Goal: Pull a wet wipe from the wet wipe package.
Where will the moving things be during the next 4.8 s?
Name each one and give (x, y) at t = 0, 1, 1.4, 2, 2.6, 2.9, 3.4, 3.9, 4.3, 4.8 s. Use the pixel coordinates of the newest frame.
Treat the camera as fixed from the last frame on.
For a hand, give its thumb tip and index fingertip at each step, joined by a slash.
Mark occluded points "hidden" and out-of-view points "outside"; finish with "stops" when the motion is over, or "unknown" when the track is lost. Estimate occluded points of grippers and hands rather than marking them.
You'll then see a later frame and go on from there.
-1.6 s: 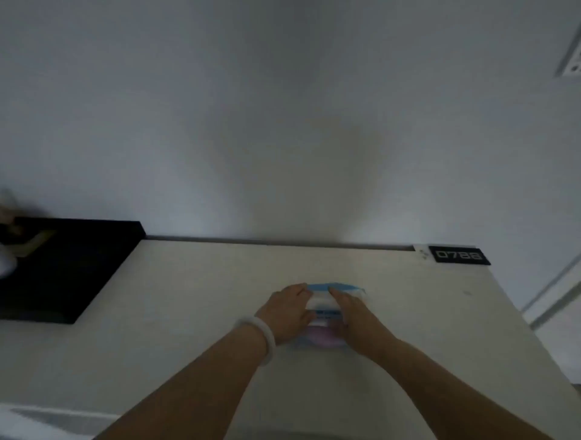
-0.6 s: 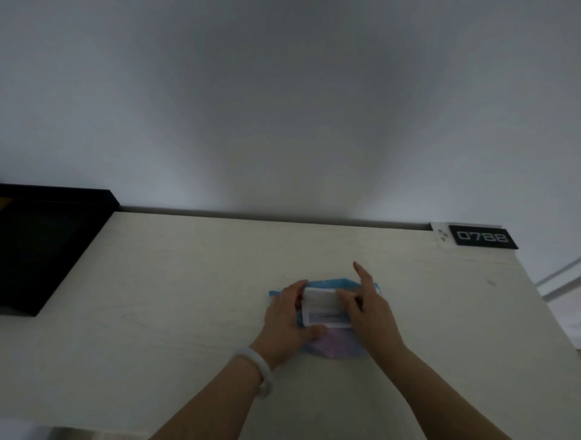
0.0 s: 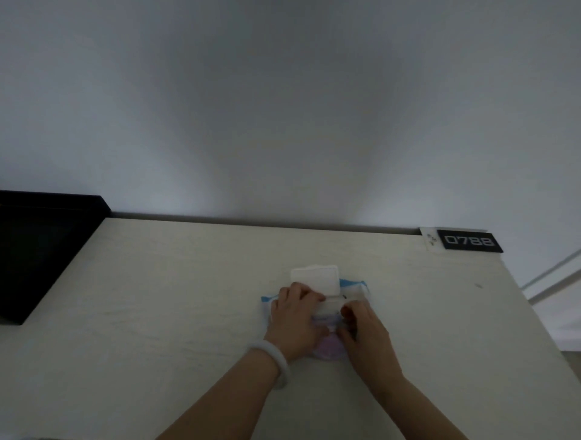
blue and pink wet wipe package: (325, 317) (324, 318) (321, 320) (321, 319) (322, 323) (320, 322) (324, 318) (326, 316) (326, 317) (322, 305)
white wet wipe: hidden hidden hidden hidden (324, 298) (320, 302) (350, 291) (382, 298) (369, 302) (363, 307)
left hand: (331, 326)/(324, 296) (296, 313)/(299, 307) (306, 315)/(304, 303) (307, 312)/(304, 299) (302, 311)/(302, 300) (296, 304)/(300, 297) (312, 320)/(307, 303) (320, 334)/(324, 310) (321, 306)/(318, 278) (316, 315)/(320, 295)
right hand: (341, 332)/(342, 321) (321, 322)/(324, 328) (316, 311)/(315, 311) (326, 320)/(326, 318) (338, 285)/(337, 286) (319, 322)/(321, 302) (370, 279)/(367, 283) (407, 269)/(399, 276) (380, 279)/(373, 281) (374, 279)/(368, 286)

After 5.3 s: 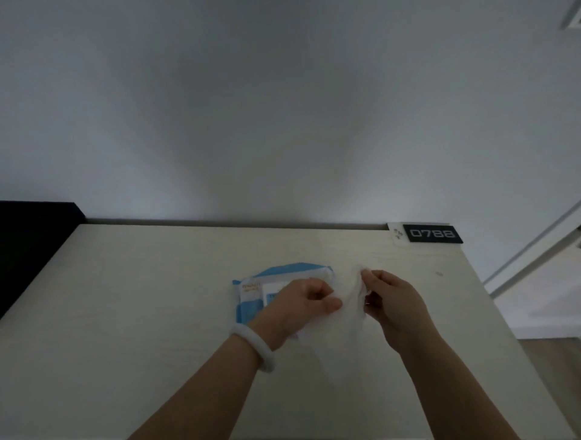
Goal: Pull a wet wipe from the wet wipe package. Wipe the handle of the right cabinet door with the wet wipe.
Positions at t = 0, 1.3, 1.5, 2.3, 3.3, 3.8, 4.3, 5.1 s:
white wet wipe: (340, 325) outside outside outside outside outside outside outside
left hand: (342, 300)/(337, 305) outside/(381, 415) outside/(390, 394) (383, 435)/(387, 390) stops
right hand: (363, 272)/(355, 280) outside outside outside outside outside outside outside

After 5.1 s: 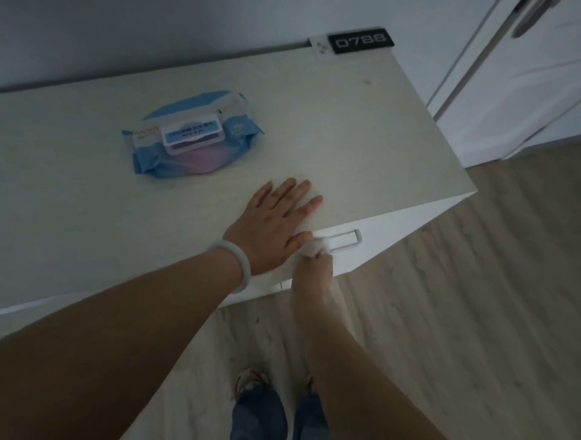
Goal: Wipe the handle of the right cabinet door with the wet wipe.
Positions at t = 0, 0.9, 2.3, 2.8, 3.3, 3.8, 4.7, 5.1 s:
white wet wipe: (304, 254) (343, 252) (351, 253) (355, 256) (348, 257) (325, 258) (310, 255) (307, 255)
right hand: (309, 253)/(307, 251) (340, 255)/(343, 245) (355, 234)/(353, 244) (352, 237)/(355, 243) (352, 238)/(353, 243) (321, 244)/(320, 250) (303, 254)/(305, 241) (308, 248)/(310, 248)

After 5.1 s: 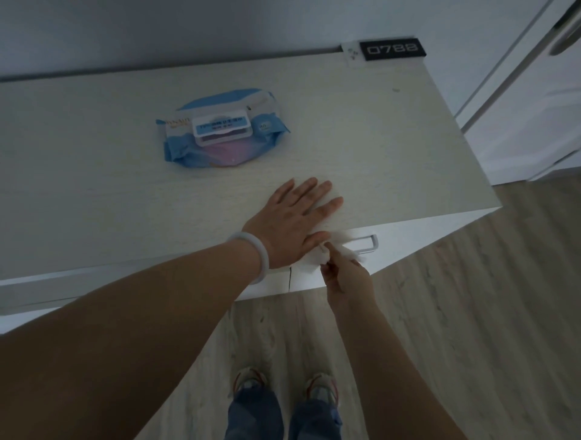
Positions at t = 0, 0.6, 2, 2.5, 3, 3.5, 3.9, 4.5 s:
white wet wipe: (322, 255) (334, 257) (337, 253) (364, 253) (374, 251) (353, 262) (340, 263) (357, 273)
right hand: (324, 249)/(325, 249) (330, 246)/(334, 245) (334, 249)/(341, 246) (369, 248)/(371, 248) (373, 239)/(380, 248) (349, 254)/(349, 243) (336, 252)/(337, 265) (357, 259)/(351, 267)

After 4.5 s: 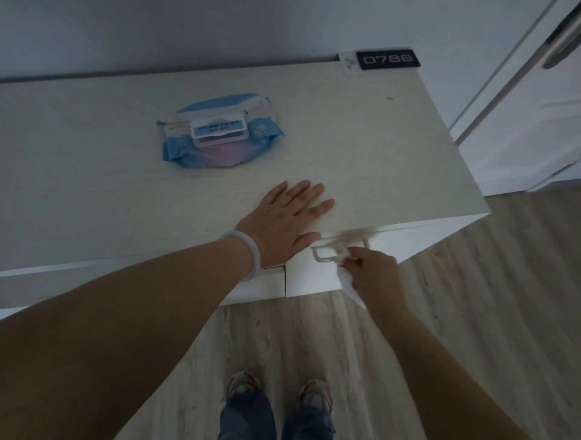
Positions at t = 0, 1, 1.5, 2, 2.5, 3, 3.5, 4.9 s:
white wet wipe: (348, 274) (357, 268) (363, 267) (379, 262) (363, 253) (364, 252) (332, 252) (338, 250)
right hand: (347, 261)/(341, 269) (357, 258)/(350, 253) (366, 256)/(357, 247) (390, 255)/(380, 256) (364, 252)/(355, 255) (351, 250)/(349, 252) (320, 254)/(325, 247) (333, 248)/(337, 245)

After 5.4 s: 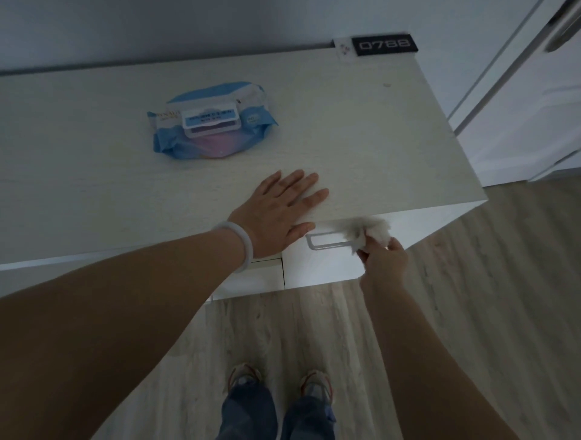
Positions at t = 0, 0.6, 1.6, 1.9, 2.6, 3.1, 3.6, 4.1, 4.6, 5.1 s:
white wet wipe: (369, 236) (342, 239) (328, 244) (349, 246) (309, 250) (346, 243) (343, 242) (333, 244) (346, 236) (339, 236)
right hand: (364, 238)/(368, 235) (340, 248)/(335, 235) (332, 259)/(324, 237) (362, 263)/(355, 236) (315, 263)/(314, 240) (348, 247)/(350, 235) (350, 242)/(349, 234) (346, 237)/(346, 235) (360, 233)/(357, 233) (346, 237)/(347, 236)

